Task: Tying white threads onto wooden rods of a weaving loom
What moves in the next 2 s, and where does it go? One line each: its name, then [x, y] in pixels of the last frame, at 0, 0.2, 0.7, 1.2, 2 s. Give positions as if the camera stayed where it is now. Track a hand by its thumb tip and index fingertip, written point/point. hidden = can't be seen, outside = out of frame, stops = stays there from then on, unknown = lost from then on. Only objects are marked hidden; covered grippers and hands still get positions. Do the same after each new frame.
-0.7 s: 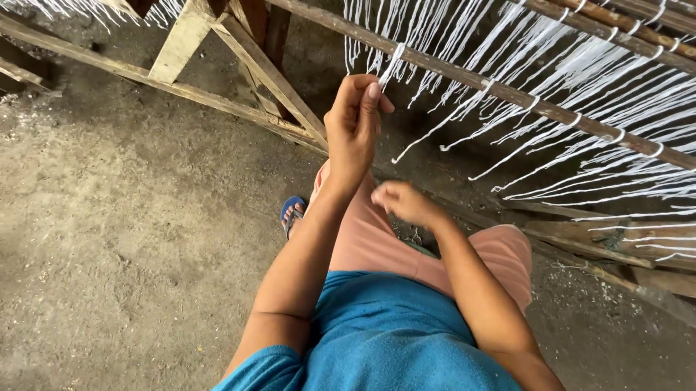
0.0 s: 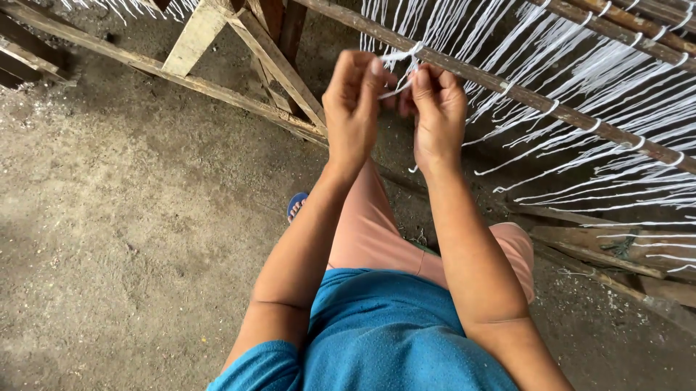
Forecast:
white thread: [396, 55] [394, 46] [369, 48] [351, 32] [336, 32]
white thread: hidden hidden [377, 77] [388, 90] [401, 80]
white thread: [407, 83] [416, 103] [429, 82] [427, 86] [417, 99]
left hand: [379, 67]/[383, 73] [372, 48]/[373, 63] [350, 64]/[356, 67] [336, 39]/[339, 44] [333, 48]/[337, 51]
right hand: [416, 75]/[415, 76] [428, 87]/[430, 81] [394, 62]/[400, 62] [408, 70]/[406, 70] [437, 72]/[385, 79]

